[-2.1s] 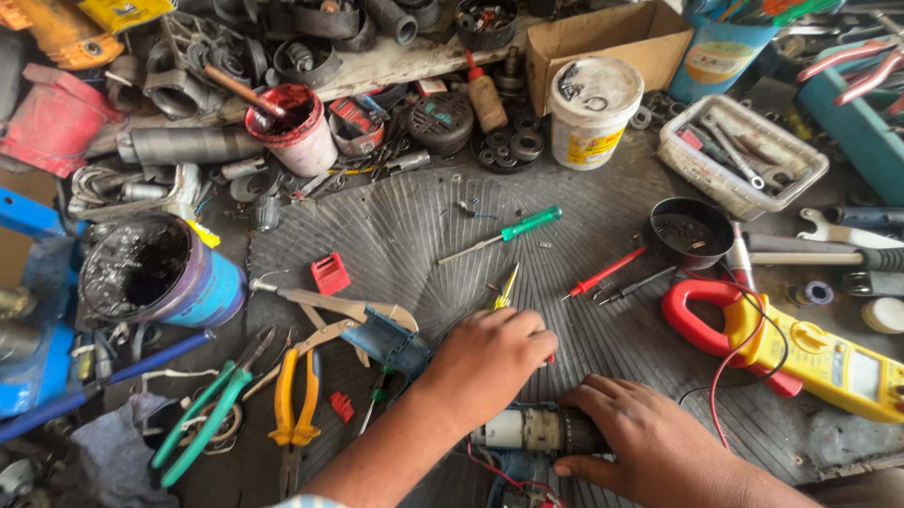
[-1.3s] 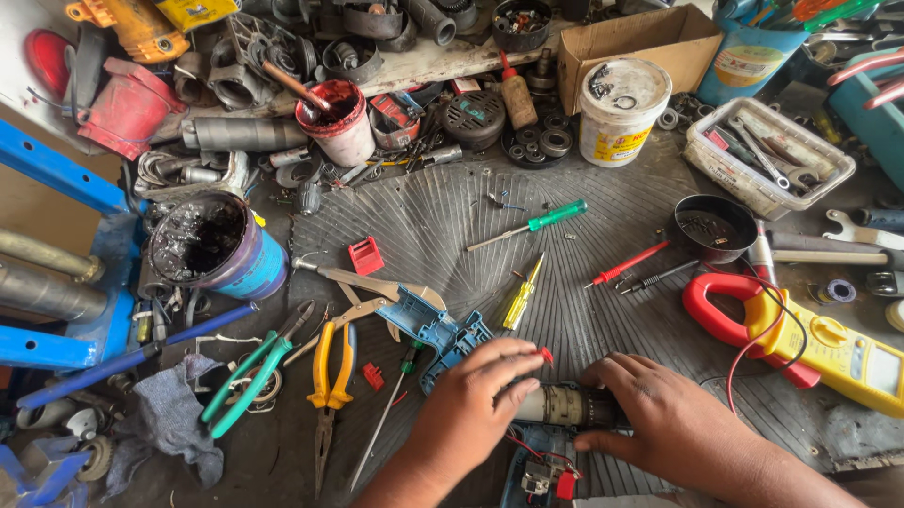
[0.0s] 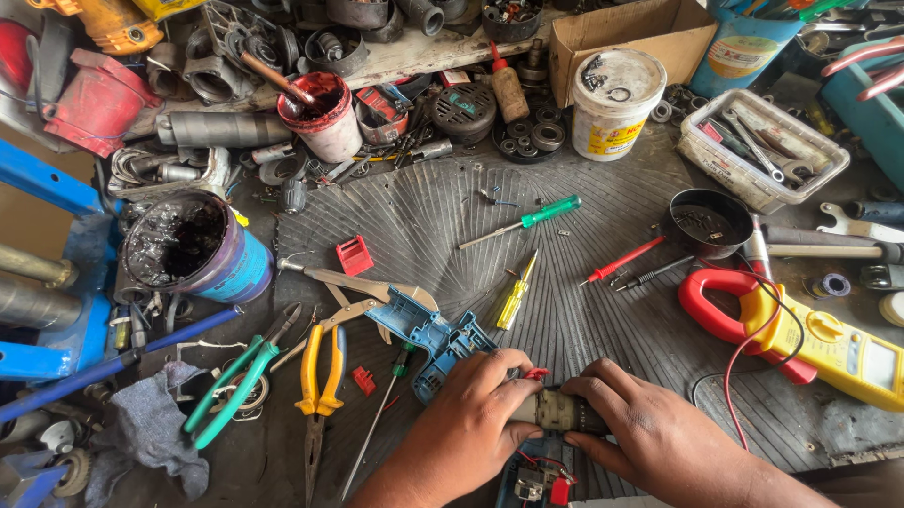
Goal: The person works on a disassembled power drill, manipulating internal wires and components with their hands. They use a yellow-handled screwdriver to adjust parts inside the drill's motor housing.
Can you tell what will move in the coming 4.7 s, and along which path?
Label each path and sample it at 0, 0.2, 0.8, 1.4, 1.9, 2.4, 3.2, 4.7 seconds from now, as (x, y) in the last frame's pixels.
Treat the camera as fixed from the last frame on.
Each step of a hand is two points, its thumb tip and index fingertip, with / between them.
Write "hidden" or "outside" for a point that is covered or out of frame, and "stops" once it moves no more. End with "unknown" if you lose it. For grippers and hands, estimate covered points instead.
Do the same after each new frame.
small red slider switch: (537, 374) (541, 380) (528, 372) (509, 368) (509, 368) (532, 371) (546, 396) (535, 402)
left hand: (536, 436)/(536, 387) (536, 432)/(539, 383) (535, 397)/(521, 372) (525, 444)/(516, 395) (489, 354)/(503, 350) (525, 379)/(523, 366) (535, 406)/(542, 397) (537, 452)/(530, 395)
right hand: (573, 446)/(566, 389) (572, 445)/(564, 391) (572, 444)/(561, 388) (573, 449)/(563, 394) (570, 451)/(563, 399) (566, 457)/(560, 399) (568, 459)/(583, 408) (567, 462)/(546, 388)

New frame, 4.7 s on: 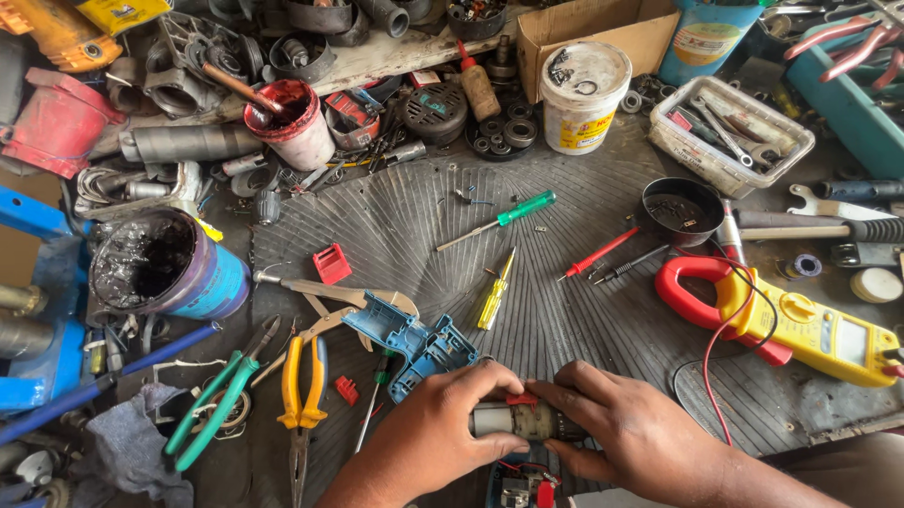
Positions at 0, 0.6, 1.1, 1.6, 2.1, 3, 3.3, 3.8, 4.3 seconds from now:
left hand: (525, 449)/(515, 392) (531, 450)/(515, 411) (526, 456)/(524, 407) (522, 452)/(510, 391) (522, 449)/(515, 402) (524, 454)/(515, 405) (524, 455)/(518, 390) (523, 459)/(522, 394) (526, 460)/(523, 400)

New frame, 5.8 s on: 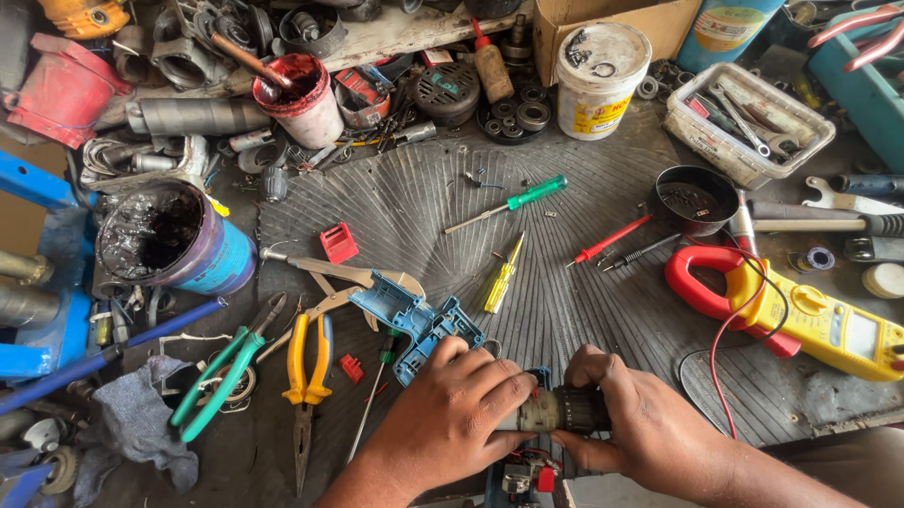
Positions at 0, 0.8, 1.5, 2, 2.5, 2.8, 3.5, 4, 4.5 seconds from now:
small red slider switch: (535, 394) (544, 392) hidden hidden (534, 378) (532, 377) (527, 375) (531, 377) (537, 376)
left hand: (519, 447)/(528, 387) (526, 443)/(541, 380) (524, 447)/(536, 390) (526, 442)/(545, 378) (523, 431)/(528, 375) (527, 428)/(530, 370) (453, 405)/(448, 360) (493, 395)/(465, 371) (460, 471)/(445, 423)
right hand: (561, 444)/(586, 383) (566, 445)/(581, 377) (569, 450)/(573, 389) (567, 445)/(570, 388) (556, 433)/(559, 371) (552, 427)/(558, 361) (545, 442)/(541, 362) (550, 438)/(543, 372) (559, 431)/(552, 362)

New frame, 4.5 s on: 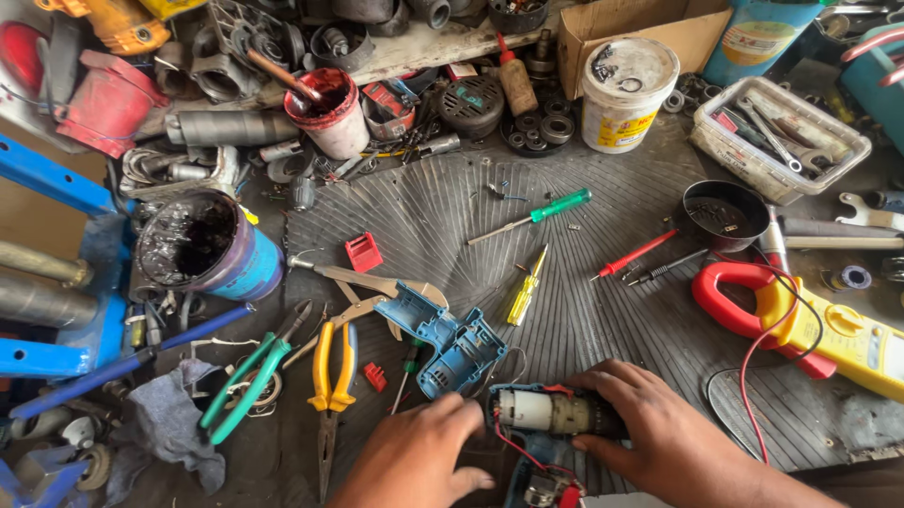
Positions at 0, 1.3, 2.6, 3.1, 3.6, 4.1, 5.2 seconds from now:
opened power drill with motor and chuck: (564, 415) (558, 409) (537, 416) (535, 430) stops
left hand: (479, 483)/(464, 434) (478, 424)/(458, 421) (484, 412)/(469, 363) (490, 419)/(485, 407) (499, 423)/(489, 412) (497, 447)/(494, 420) (477, 431)/(486, 413)
right hand: (580, 446)/(573, 376) (565, 443)/(555, 376) (533, 445)/(525, 391) (548, 455)/(529, 401) (546, 460)/(525, 413) stops

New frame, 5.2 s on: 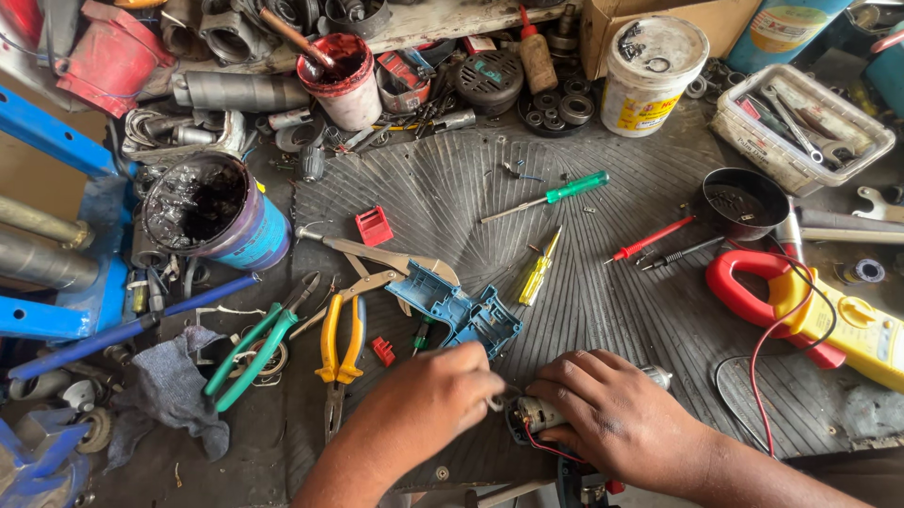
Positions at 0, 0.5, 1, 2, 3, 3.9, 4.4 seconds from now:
opened power drill with motor and chuck: (544, 415) (542, 415) (578, 403) (591, 385) (609, 410) (595, 414) (587, 409)
small red slider switch: hidden hidden hidden hidden (591, 430) (572, 425) (565, 419)
blue drill housing half: (459, 310) (453, 304) (479, 318) stops
left hand: (482, 409)/(491, 392) (489, 365)/(496, 309) (555, 436)/(540, 359) (546, 424)/(527, 387) (549, 415)/(565, 416) (574, 439)/(561, 430) (557, 431)/(554, 411)
right hand: (548, 442)/(534, 393) (543, 448)/(525, 382) (633, 412)/(641, 371) (598, 470)/(634, 349) (631, 490)/(640, 418) (625, 465)/(600, 433) (627, 458)/(625, 378)

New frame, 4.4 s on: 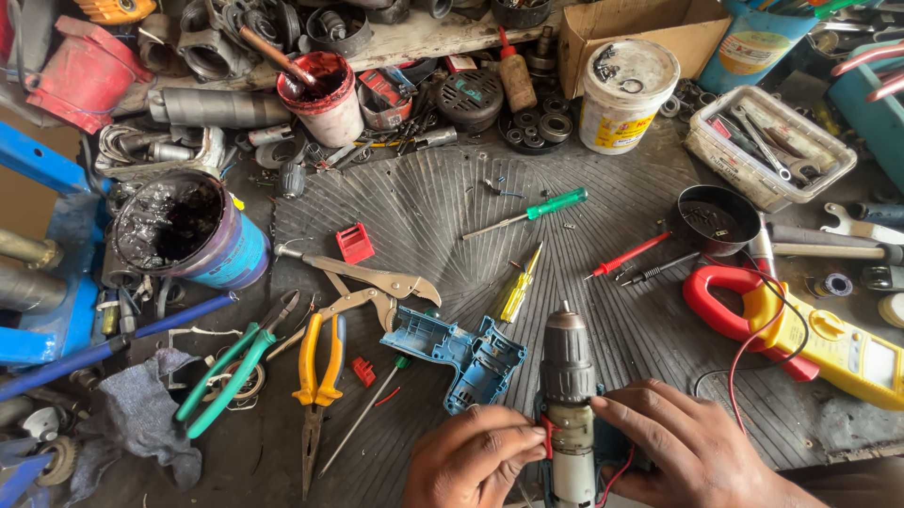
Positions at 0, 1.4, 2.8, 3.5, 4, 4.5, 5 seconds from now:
opened power drill with motor and chuck: (571, 426) (565, 429) (564, 433) (567, 424) (563, 426) (553, 430) (556, 433)
small red slider switch: (548, 437) (542, 440) (539, 444) (542, 434) (537, 439) (524, 437) (529, 440)
left hand: (541, 450)/(537, 430) (529, 454)/(524, 436) (531, 455)/(520, 441) (526, 421)/(551, 419) (513, 430)/(550, 420) (509, 420)/(544, 411) (519, 425)/(553, 423)
right hand: (611, 475)/(607, 395) (615, 497)/(596, 400) (613, 495)/(589, 403) (607, 486)/(595, 393) (608, 489)/(594, 399) (620, 476)/(587, 397) (619, 471)/(591, 402)

